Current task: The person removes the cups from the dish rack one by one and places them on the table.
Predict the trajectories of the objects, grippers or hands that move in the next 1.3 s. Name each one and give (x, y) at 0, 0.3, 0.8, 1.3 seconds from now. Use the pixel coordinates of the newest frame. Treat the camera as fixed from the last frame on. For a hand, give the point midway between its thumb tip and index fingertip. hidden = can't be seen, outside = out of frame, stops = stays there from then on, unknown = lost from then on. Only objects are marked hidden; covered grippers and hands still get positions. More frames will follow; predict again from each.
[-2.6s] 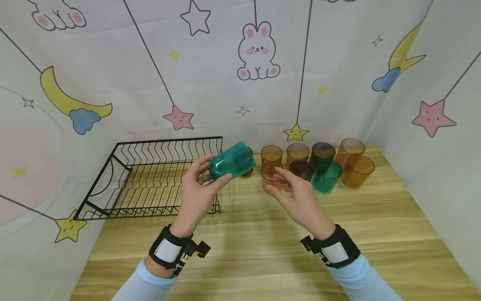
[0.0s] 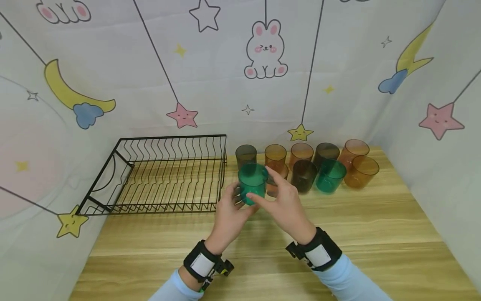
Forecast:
teal plastic cup: (253, 183) (251, 183) (245, 179) (242, 177)
left hand: (247, 190) (243, 190) (217, 179) (210, 179)
right hand: (253, 180) (250, 181) (243, 177) (239, 176)

